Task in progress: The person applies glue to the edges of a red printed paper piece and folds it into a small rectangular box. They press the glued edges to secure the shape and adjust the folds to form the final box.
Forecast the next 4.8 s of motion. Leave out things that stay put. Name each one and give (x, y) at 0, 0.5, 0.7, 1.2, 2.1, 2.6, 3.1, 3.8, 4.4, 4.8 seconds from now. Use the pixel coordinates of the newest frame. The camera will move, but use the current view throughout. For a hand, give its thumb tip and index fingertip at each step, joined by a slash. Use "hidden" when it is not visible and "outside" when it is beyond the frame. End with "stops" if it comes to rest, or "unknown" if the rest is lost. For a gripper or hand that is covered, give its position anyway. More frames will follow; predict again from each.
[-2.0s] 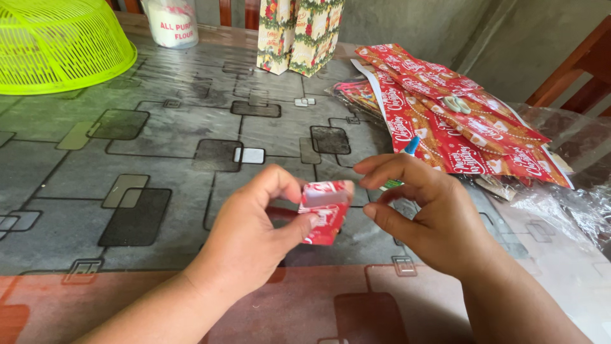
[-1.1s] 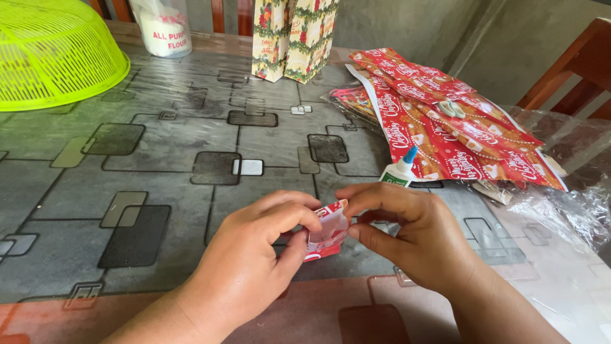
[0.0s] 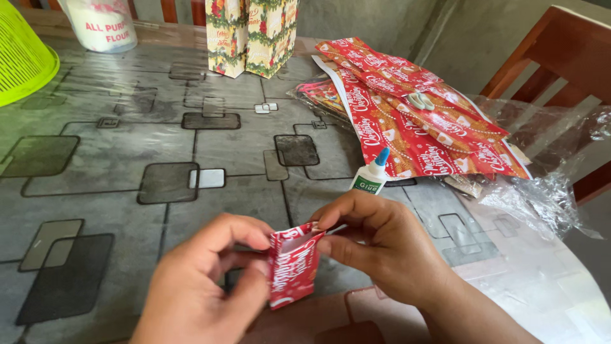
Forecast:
small red Christmas-print paper box: (294, 266) (295, 276) (295, 278) (307, 268) (326, 247) (330, 258) (330, 246) (323, 240) (327, 205) (311, 190)
left hand: (266, 268)/(263, 250) (282, 261)/(270, 248) (282, 257)/(267, 223) (312, 231)/(304, 229) (323, 206)/(320, 215) (325, 213)/(320, 221) (327, 211)/(326, 215) (320, 204)/(317, 209) (313, 200)/(297, 188) (318, 195)/(308, 179)
right hand: (323, 244)/(320, 230) (323, 248)/(319, 215) (324, 250)/(320, 216) (337, 249)/(324, 226) (337, 217)/(336, 216) (342, 221)/(341, 225) (348, 212)/(340, 216) (352, 212)/(342, 209) (355, 193)/(352, 199) (326, 217)/(321, 203)

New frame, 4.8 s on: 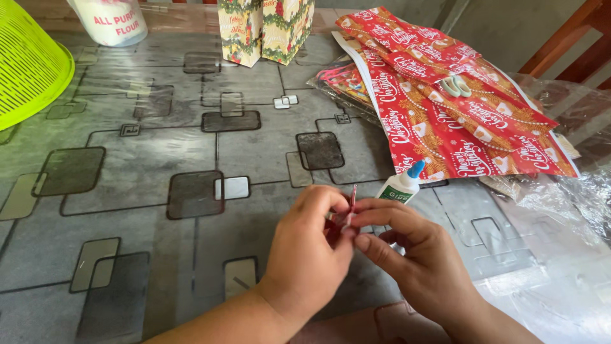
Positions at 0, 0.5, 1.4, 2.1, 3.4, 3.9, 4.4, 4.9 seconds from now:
small red Christmas-print paper box: (346, 216) (358, 247) (381, 233) (368, 206) (331, 220) (340, 219) (365, 214) (369, 215)
left hand: (353, 223)/(343, 207) (351, 215)/(354, 216) (376, 246)/(370, 228) (361, 230)/(358, 204) (302, 192)/(332, 191) (315, 185)/(343, 190) (322, 188)/(340, 191) (326, 190)/(344, 202)
right hand: (361, 243)/(355, 227) (381, 215)/(374, 218) (412, 209)/(401, 212) (412, 212)/(419, 192) (370, 240)/(370, 225) (380, 241)/(373, 226) (410, 214)/(415, 200) (417, 206)/(415, 192)

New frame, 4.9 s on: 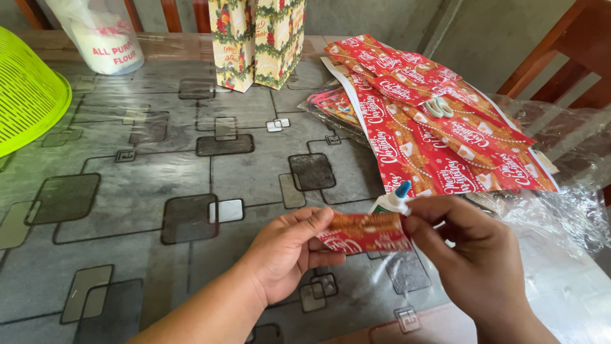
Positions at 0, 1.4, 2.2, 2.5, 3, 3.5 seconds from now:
small red Christmas-print paper box: (364, 232) (361, 225) (361, 227) (377, 229) (347, 240) (294, 189)
left hand: (322, 209)/(339, 220) (317, 206)/(336, 211) (318, 205)/(342, 218) (353, 235)/(348, 205) (348, 224)/(339, 205) (272, 170)/(253, 129)
right hand: (410, 223)/(408, 210) (376, 257)/(390, 222) (381, 251)/(395, 225) (395, 230)/(399, 221) (359, 244)/(362, 225) (309, 175)/(313, 160)

